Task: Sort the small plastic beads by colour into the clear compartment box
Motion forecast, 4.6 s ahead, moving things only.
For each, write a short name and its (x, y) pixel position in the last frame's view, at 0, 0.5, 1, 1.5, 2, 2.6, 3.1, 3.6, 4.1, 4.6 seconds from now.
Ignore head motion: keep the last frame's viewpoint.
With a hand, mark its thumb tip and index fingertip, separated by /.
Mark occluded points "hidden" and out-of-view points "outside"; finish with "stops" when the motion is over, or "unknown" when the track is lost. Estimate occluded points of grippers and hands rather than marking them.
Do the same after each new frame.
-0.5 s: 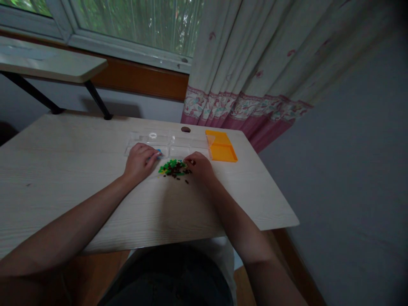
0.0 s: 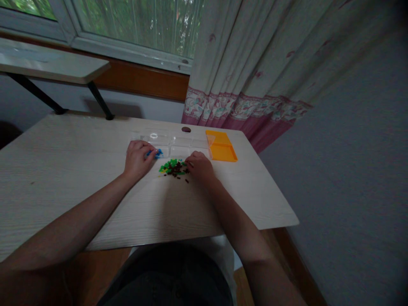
small white bead: hidden hidden hidden hidden hidden (179, 163) (177, 162) (174, 164) (159, 154) hidden
left hand: (156, 151)/(156, 152) (158, 152)/(156, 151) (158, 152)/(157, 152) (158, 153)/(157, 152) (158, 152)/(157, 152) (155, 152)/(156, 149) (171, 167)/(175, 160) (170, 168)/(173, 166) (159, 153)/(159, 153) (158, 153)/(158, 152)
right hand: (187, 162)/(185, 164) (184, 165)/(182, 164) (184, 166)/(182, 165) (183, 166)/(182, 166) (182, 165)/(182, 166) (182, 163)/(180, 164) (178, 163)/(177, 163) (175, 164)/(173, 165) (187, 160)/(185, 160) (185, 162)/(184, 163)

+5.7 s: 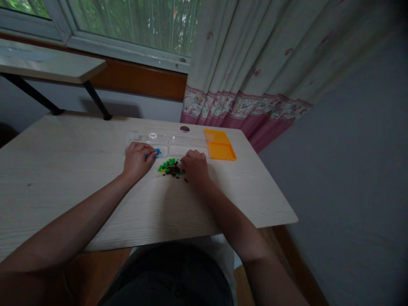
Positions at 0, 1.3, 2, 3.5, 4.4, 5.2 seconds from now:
left hand: (157, 153)/(157, 153) (168, 167)/(173, 160) (153, 149)/(151, 149) (156, 152)/(154, 152) (166, 167)/(169, 164) (169, 171)/(171, 167)
right hand: (184, 161)/(183, 164) (171, 162)/(172, 167) (188, 150)/(184, 150) (179, 159)/(177, 160) (175, 170)/(172, 168) (175, 166)/(174, 167)

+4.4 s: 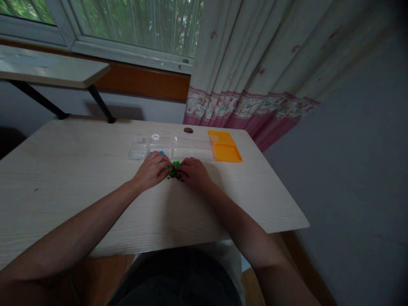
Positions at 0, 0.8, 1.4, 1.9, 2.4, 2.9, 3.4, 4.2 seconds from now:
small white bead: hidden hidden (175, 167) (172, 164) (170, 163) (165, 155) (175, 152) hidden
left hand: (170, 170)/(174, 167) (173, 174)/(175, 170) (175, 172)/(174, 170) (172, 166)/(172, 167) (169, 163)/(169, 168) (164, 154)/(166, 157) (175, 153)/(174, 152) (179, 159)/(178, 157)
right hand: (179, 173)/(176, 171) (179, 169)/(179, 169) (174, 167)/(176, 169) (179, 164)/(179, 168) (181, 176)/(177, 173) stops

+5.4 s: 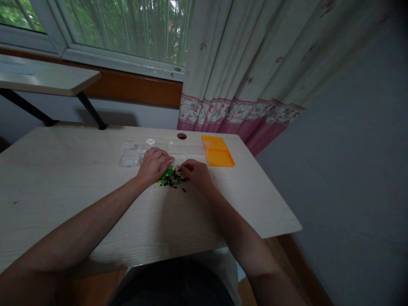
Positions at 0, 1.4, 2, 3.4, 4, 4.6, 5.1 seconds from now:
dark brown bead: hidden (168, 157) (167, 154) (178, 164) (176, 164) (172, 163) (172, 162)
left hand: (171, 162)/(173, 159) (166, 156)/(166, 159) (165, 155)/(166, 157) (172, 168)/(181, 164) (174, 168)/(177, 165) (171, 161)/(169, 165) (169, 159)/(168, 162)
right hand: (181, 167)/(180, 169) (180, 175)/(178, 175) (181, 175)/(181, 177) (179, 167)/(178, 167) (179, 165)/(178, 167) (177, 177)/(176, 174) (178, 177)/(176, 176)

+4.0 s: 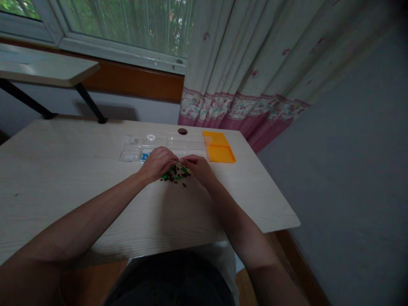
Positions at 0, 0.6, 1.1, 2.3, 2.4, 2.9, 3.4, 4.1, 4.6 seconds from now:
left hand: (175, 163)/(178, 161) (172, 157)/(170, 160) (170, 154)/(169, 157) (172, 157)/(175, 154) (175, 161)/(178, 157) (176, 164)/(177, 160) (174, 159)/(173, 157) stops
right hand: (180, 160)/(178, 162) (178, 172)/(176, 170) (179, 172)/(177, 171) (182, 162)/(181, 163) (182, 160)/(181, 162) (181, 161)/(179, 163) (181, 165)/(180, 166) (178, 171)/(176, 171) (179, 172)/(176, 172)

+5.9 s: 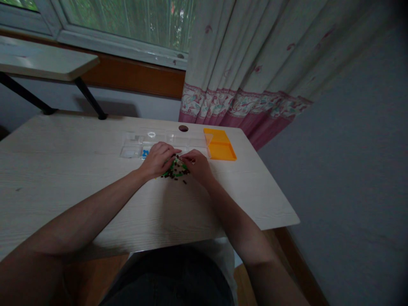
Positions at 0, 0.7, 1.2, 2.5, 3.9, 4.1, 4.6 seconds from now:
left hand: (174, 159)/(181, 152) (176, 160)/(179, 156) (174, 156)/(175, 154) stops
right hand: (181, 158)/(179, 159) (181, 158)/(179, 158) (183, 159)/(180, 160) (181, 165)/(181, 167) (178, 165)/(178, 165) stops

